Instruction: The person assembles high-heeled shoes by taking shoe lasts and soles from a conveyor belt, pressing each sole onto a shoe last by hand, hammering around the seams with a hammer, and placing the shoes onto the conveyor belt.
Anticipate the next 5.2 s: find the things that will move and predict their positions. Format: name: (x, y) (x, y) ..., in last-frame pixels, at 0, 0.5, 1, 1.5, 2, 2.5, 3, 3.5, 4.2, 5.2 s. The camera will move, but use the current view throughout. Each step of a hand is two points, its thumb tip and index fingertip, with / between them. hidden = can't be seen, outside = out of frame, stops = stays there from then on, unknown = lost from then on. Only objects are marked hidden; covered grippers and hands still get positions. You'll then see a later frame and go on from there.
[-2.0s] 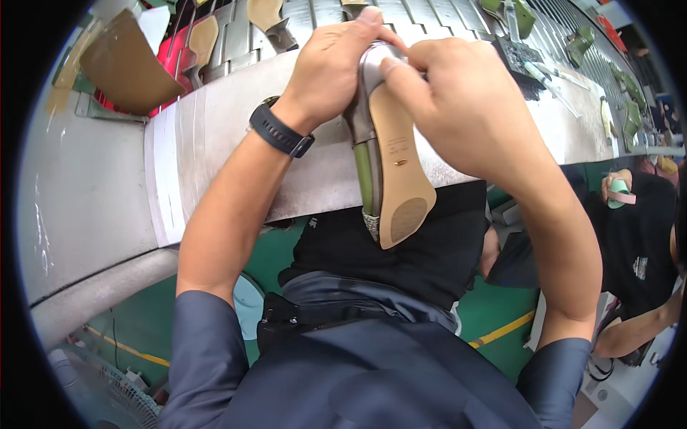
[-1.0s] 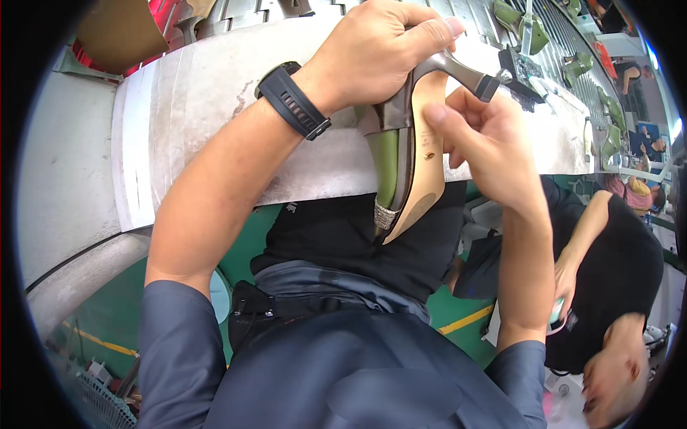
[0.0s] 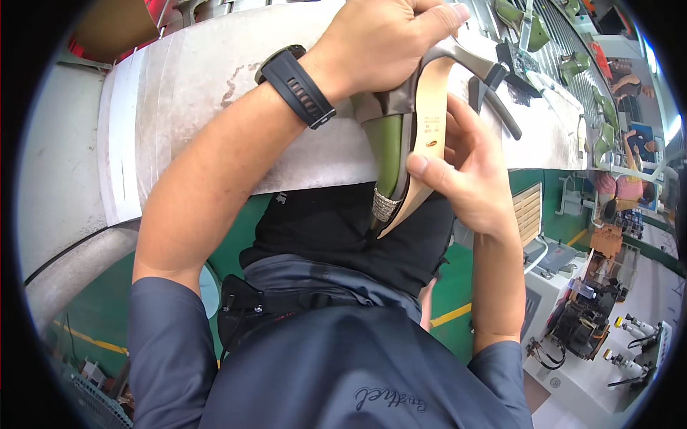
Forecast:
high-heeled shoe on green last: (408, 131) (364, 102) (339, 114) (337, 114) (329, 114) (337, 106) (379, 114) (382, 106) (383, 102) (363, 118)
dark cobbler's hammer: (492, 99) (492, 99) (492, 99) (492, 99) (492, 99) (492, 99) (483, 101) (476, 143) (508, 103) (436, 212)
left hand: (460, 15)/(449, 36) (334, 79)/(320, 18) (321, 184)/(303, 93) (314, 201)/(305, 95) (310, 154)/(306, 66) (326, 142)/(313, 66) (392, 128)/(423, 33) (386, 137)/(436, 47) (380, 153)/(431, 47) (372, 137)/(406, 43)
right hand: (410, 150)/(427, 81) (399, 148)/(423, 84) (387, 126)/(407, 57) (369, 122)/(394, 62) (370, 133)/(386, 58) (377, 111)/(391, 48) (490, 115)/(489, 82) (476, 122)/(463, 103) (488, 80)/(477, 68) (397, 186)/(422, 147)

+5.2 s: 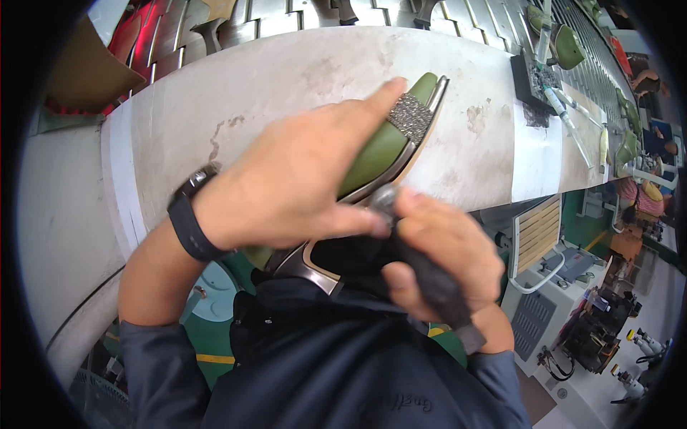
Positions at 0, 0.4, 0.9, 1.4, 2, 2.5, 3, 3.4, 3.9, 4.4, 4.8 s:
high-heeled shoe on green last: (354, 177) (347, 177) (345, 179) (367, 171) (437, 214) (461, 229) (320, 260) (295, 198) (294, 192) (291, 193) (295, 202)
dark cobbler's hammer: (427, 273) (392, 287) (376, 305) (515, 195) (499, 158) (583, 394) (487, 342) (425, 271) (437, 261) (442, 315) (415, 358)
left hand: (366, 192)/(399, 85) (363, 172)/(364, 122) (363, 168)/(361, 119) (392, 188)/(387, 103) (465, 244)/(595, 60) (500, 252)/(613, 152) (392, 301)/(379, 314) (348, 244)/(320, 228) (334, 245)/(336, 241) (336, 244)/(342, 237) (333, 242)/(334, 233)
right hand: (387, 252)/(411, 218) (352, 273)/(366, 239) (334, 289)/(335, 259) (480, 161)/(482, 138) (479, 122)/(465, 113) outside/(595, 358) (458, 354)/(454, 315) (418, 255)/(400, 235) (436, 270)/(410, 234) (395, 327)/(394, 292) (372, 353)/(371, 333)

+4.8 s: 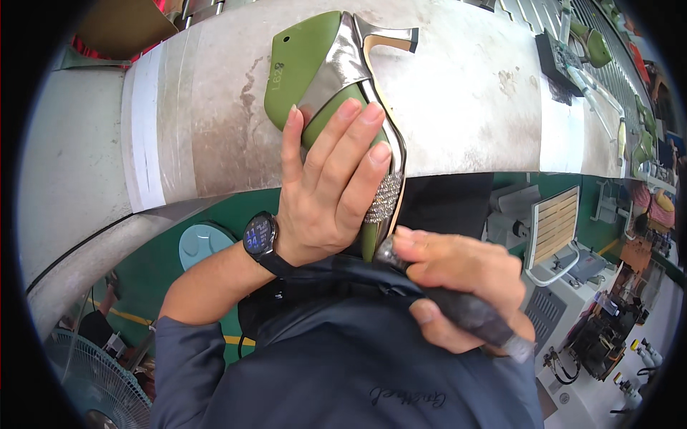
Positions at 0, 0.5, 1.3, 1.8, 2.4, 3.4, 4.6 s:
high-heeled shoe on green last: (343, 118) (348, 114) (341, 116) (338, 108) (341, 102) (344, 111) (340, 101)
dark cobbler's hammer: (456, 306) (494, 262) (514, 155) (468, 60) (468, 59) (481, 104) (465, 81)
left hand: (374, 170)/(385, 143) (375, 169)/(385, 145) (385, 196)/(394, 172) (361, 191)/(381, 155) (341, 191)/(337, 28) (336, 177)/(329, 20) (351, 122)/(367, 41)
right hand: (410, 296)/(415, 265) (466, 270)/(475, 229) (469, 120)/(457, 124) (450, 13)/(425, 9) outside/(419, 28) (485, 36)/(454, 68) (472, 114)/(479, 50)

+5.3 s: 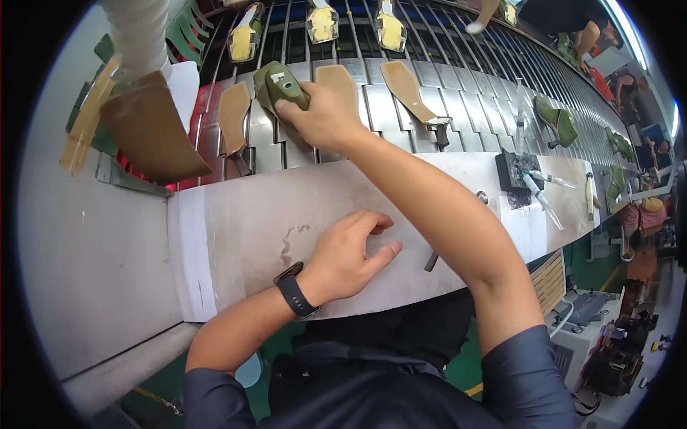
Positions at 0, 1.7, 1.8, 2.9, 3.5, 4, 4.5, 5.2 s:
high-heeled shoe on green last: (281, 94) hidden hidden (316, 101) stops
green shoe last with silver straps: (391, 29) (365, 150) (346, 170) (328, 240) (358, 307) (350, 275) (351, 288) (396, 380)
tan sole with silver heel: (411, 94) (432, 161) (415, 166) (404, 202) (412, 185) (412, 186) (414, 192) (452, 319)
left hand: (392, 243)/(387, 221) (324, 185)/(290, 119) (311, 211)/(276, 153) (291, 290)/(241, 276) (341, 340)/(349, 335) (375, 334)/(385, 326) (364, 334)/(376, 323) (395, 314)/(387, 229)
right hand: (282, 100)/(299, 94) (416, 173)/(403, 163) (401, 189)/(389, 179) (448, 248)/(440, 228) (395, 216)/(390, 229) (413, 216)/(424, 243) (427, 254)/(436, 241) (458, 376)/(433, 349)

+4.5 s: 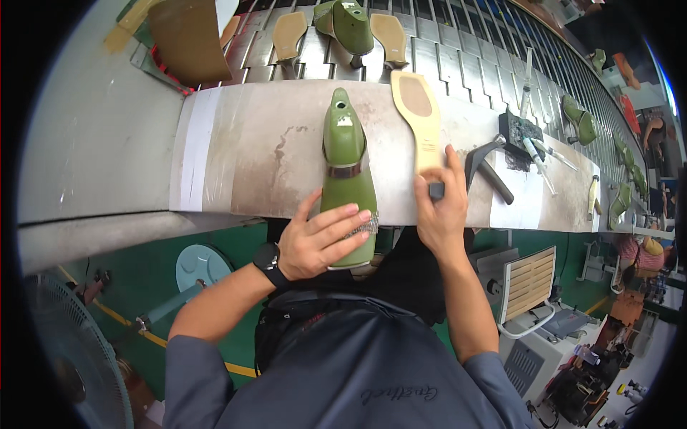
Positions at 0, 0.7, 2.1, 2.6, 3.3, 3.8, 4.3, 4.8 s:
green shoe last with silver straps: (347, 177) (371, 175) (391, 153) (387, 178) (398, 174) (417, 167) (356, 239) (344, 223)
tan sole with silver heel: (423, 129) (438, 239) (401, 232) (424, 224) (459, 173) (439, 222) (374, 274) (310, 261)
left hand: (349, 244)/(363, 231) (386, 136)/(391, 81) (422, 187)/(429, 117) (410, 139)/(462, 128) (419, 48)/(466, 61) (423, 169)/(451, 118) (378, 239)/(358, 211) (316, 196)/(292, 170)
right hand: (425, 180)/(436, 169) (438, 283)/(416, 253) (419, 246)/(389, 262) (441, 239)/(402, 245) (482, 165)/(441, 163) (470, 224)/(425, 227) (383, 297)/(382, 296) (351, 280)/(362, 282)

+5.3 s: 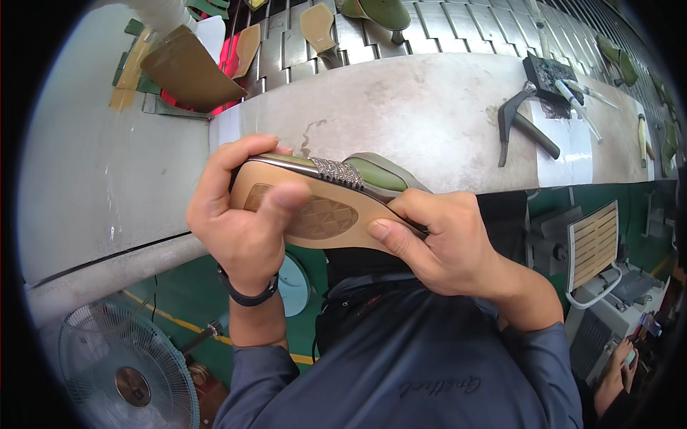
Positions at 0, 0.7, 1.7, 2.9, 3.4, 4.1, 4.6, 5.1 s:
green shoe last with silver straps: (349, 180) (432, 147) (354, 171) (369, 155) (379, 154) (386, 155) (389, 152) (361, 148)
tan sole with silver heel: (327, 214) (426, 213) (371, 192) (392, 158) (404, 159) (410, 161) (414, 160) (378, 172)
left hand: (305, 173)/(267, 139) (324, 98)/(394, 43) (282, 116)/(368, 107) (363, 60)/(381, 72) (377, 53)/(390, 68) (380, 50)/(389, 64) (387, 52)/(390, 64) (364, 203)/(326, 164)
right hand: (374, 226)/(393, 222) (429, 173)/(427, 79) (388, 171)/(357, 142) (377, 104)/(386, 87) (375, 117)/(416, 132) (378, 127)/(424, 138) (388, 142)/(416, 132) (409, 156)/(391, 108)

